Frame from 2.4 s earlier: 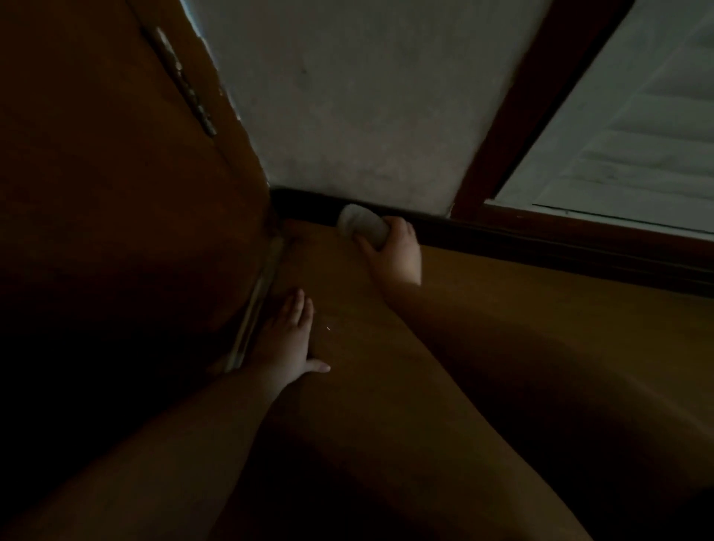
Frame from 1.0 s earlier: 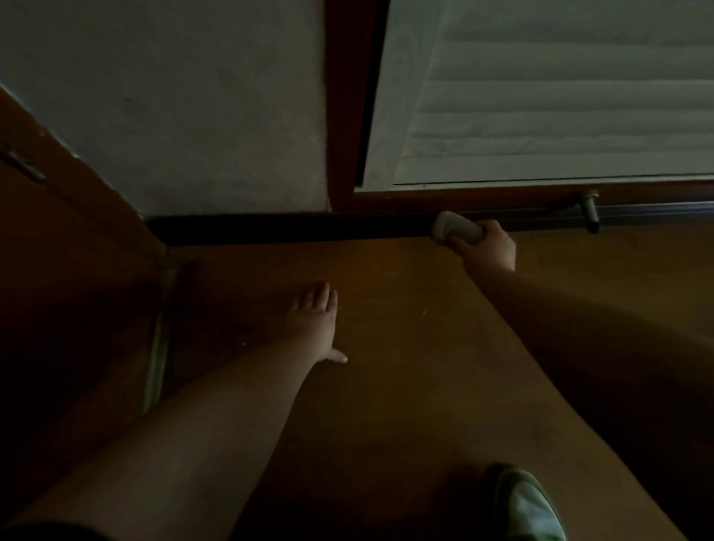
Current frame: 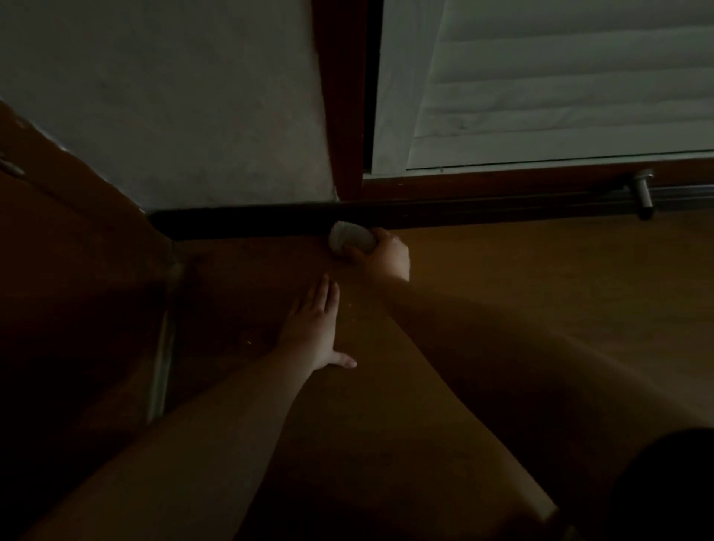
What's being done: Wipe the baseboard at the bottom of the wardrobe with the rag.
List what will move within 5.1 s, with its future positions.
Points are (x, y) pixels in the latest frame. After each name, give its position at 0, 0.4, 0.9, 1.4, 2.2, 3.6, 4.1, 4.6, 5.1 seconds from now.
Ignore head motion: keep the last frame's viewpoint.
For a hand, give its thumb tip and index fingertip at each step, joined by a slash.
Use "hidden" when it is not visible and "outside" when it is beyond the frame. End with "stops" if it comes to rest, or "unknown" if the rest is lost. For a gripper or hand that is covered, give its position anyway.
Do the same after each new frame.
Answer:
rolled gray rag: (351, 238) (466, 232) (414, 241) (404, 229) (589, 201) (478, 205) (623, 248) (523, 231) (530, 229)
left hand: (355, 362)/(333, 278) (353, 363)/(333, 279) (354, 363)/(334, 279) (352, 364)/(334, 281) (354, 360)/(337, 277) (353, 359)/(335, 280) (358, 361)/(347, 286) (441, 328)/(424, 261) (467, 356)/(449, 280)
right hand: (348, 246)/(368, 227) (462, 241)/(485, 223) (411, 253)/(431, 236) (403, 238)/(422, 217) (580, 211)/(609, 208) (476, 217)/(498, 199) (618, 265)/(626, 238) (522, 245)/(534, 224) (531, 238)/(546, 224)

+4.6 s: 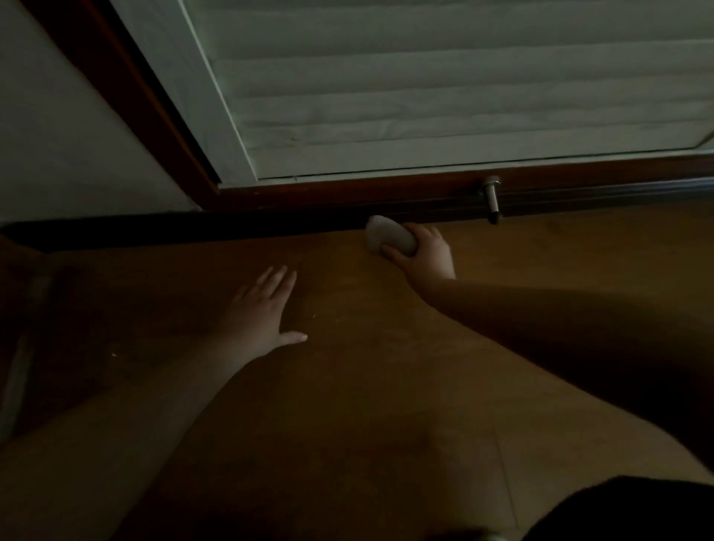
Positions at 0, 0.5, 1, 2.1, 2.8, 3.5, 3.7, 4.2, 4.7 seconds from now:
rolled gray rag: (388, 235) (407, 233) (536, 224) (517, 215) (395, 208) (471, 229) (473, 233) (541, 220) (555, 210)
left hand: (308, 333)/(292, 267) (341, 358)/(325, 284) (384, 350)/(371, 272) (383, 349)/(371, 272) (383, 350)/(371, 272) (384, 348)/(372, 272) (415, 341)/(402, 265) (420, 342)/(413, 267) (421, 343)/(414, 268)
right hand: (384, 249)/(401, 228) (406, 241)/(424, 228) (527, 235)/(550, 228) (508, 226)/(525, 221) (396, 213)/(411, 209) (465, 236)/(485, 227) (465, 244)/(486, 229) (537, 230)/(557, 213) (540, 219)/(562, 214)

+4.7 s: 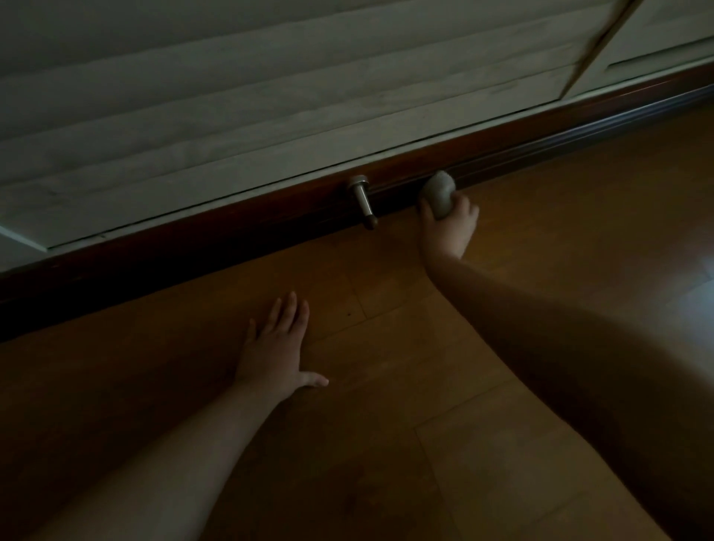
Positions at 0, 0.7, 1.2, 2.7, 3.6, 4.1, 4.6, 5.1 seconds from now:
rolled gray rag: (438, 193) (493, 171) (430, 180) (472, 321) hidden hidden hidden hidden
left hand: (329, 379)/(303, 295) (327, 377)/(303, 295) (328, 378)/(304, 295) (292, 431)/(283, 302) unknown
right hand: (425, 206)/(447, 195) (482, 182)/(506, 168) (416, 195)/(436, 171) (447, 350)/(495, 291) unknown

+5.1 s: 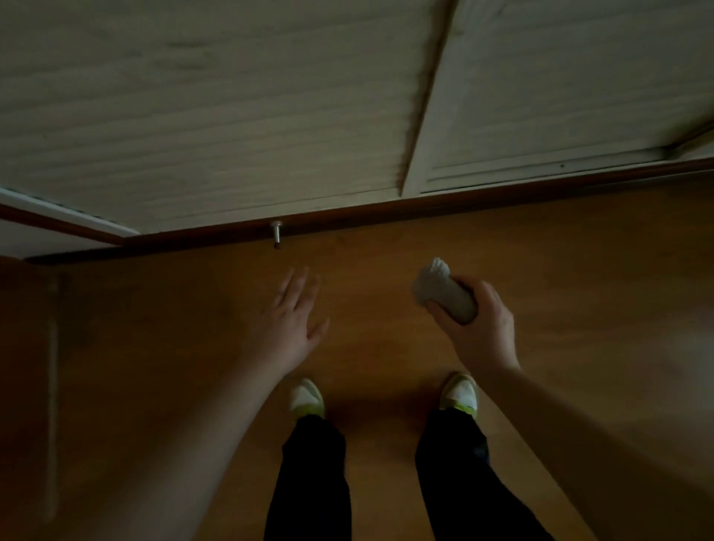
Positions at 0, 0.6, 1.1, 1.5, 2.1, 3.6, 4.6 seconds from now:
rolled gray rag: (444, 291) (411, 283) (394, 266) (368, 250) (361, 248) (445, 221) (420, 219)
left hand: (329, 316)/(315, 272) (346, 321)/(328, 282) (356, 294)/(341, 269) (358, 292)/(338, 265) (364, 301)/(341, 268) (382, 286)/(364, 260) (378, 291)/(369, 269)
right hand: (429, 306)/(450, 279) (403, 298)/(414, 273) (390, 277)/(396, 257) (365, 259)/(371, 243) (362, 258)/(367, 238) (441, 231)/(458, 218) (420, 226)/(429, 214)

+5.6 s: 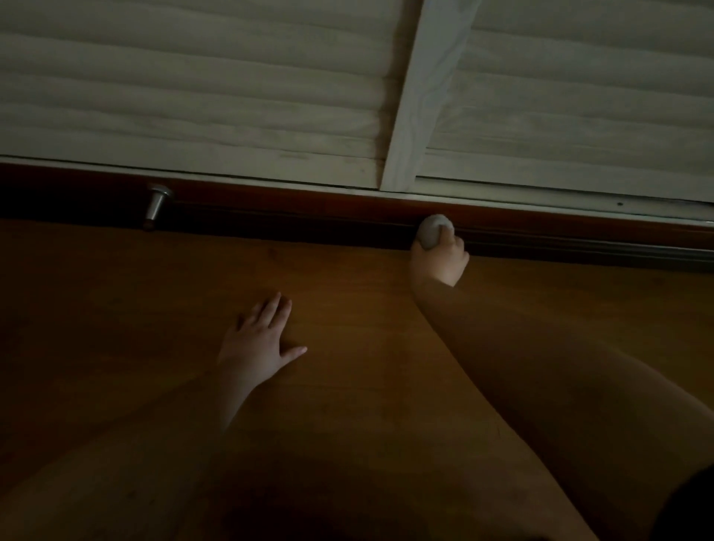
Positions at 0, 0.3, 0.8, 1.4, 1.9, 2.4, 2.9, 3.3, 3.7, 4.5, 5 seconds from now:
rolled gray rag: (434, 231) (387, 227) (296, 216) (441, 232) (518, 278) (493, 256) (584, 312) (562, 314) (557, 316) (559, 314) outside
left hand: (308, 346)/(288, 295) (291, 351)/(262, 297) (284, 358)/(255, 306) (359, 351)/(349, 289) (403, 366)/(400, 301) (391, 359)/(398, 304) (474, 352)/(470, 286) (472, 356)/(465, 292) (459, 320)/(458, 271) (467, 358)/(463, 287) (479, 359)/(463, 283)
right hand: (421, 242)/(442, 228) (370, 238)/(395, 223) (289, 228)/(309, 212) (440, 244)/(458, 228) (504, 289)/(529, 274) (489, 270)/(500, 248) (576, 322)/(594, 297) (558, 323)/(577, 300) (556, 324)/(569, 306) (557, 325)/(572, 303) outside

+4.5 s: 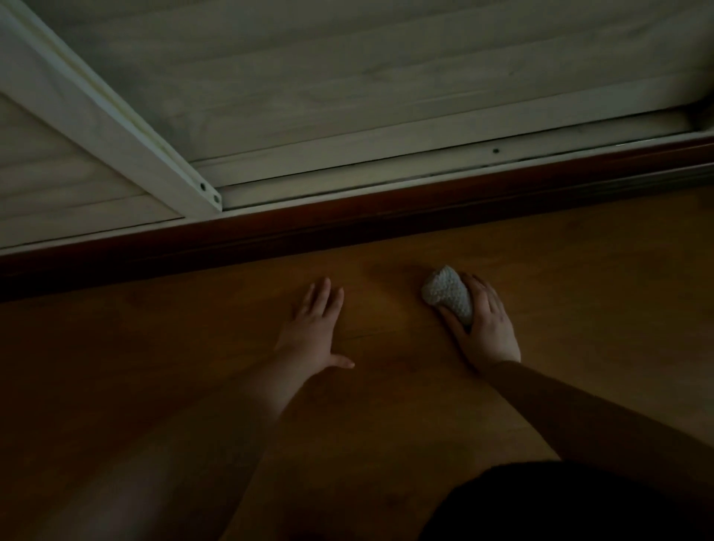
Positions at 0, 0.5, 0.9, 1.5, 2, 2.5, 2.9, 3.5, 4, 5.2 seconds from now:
rolled gray rag: (447, 294) (612, 348) (513, 249) (470, 245) (571, 232) (476, 227) (392, 246) (472, 225) (627, 205) (330, 253)
left hand: (349, 365)/(339, 285) (350, 370)/(332, 285) (352, 368)/(336, 287) (379, 356)/(338, 288) (419, 334)/(394, 286) (382, 342)/(350, 292) (363, 356)/(330, 305) (367, 354)/(331, 307) (415, 340)/(381, 284) (349, 367)/(320, 320)
right hand: (442, 309)/(464, 277) (608, 371)/(609, 329) (502, 260)/(523, 254) (468, 261)/(486, 233) (567, 251)/(592, 220) (462, 239)/(487, 219) (382, 261)/(397, 235) (475, 229)/(484, 215) (625, 213)/(643, 204) (324, 260)/(335, 233)

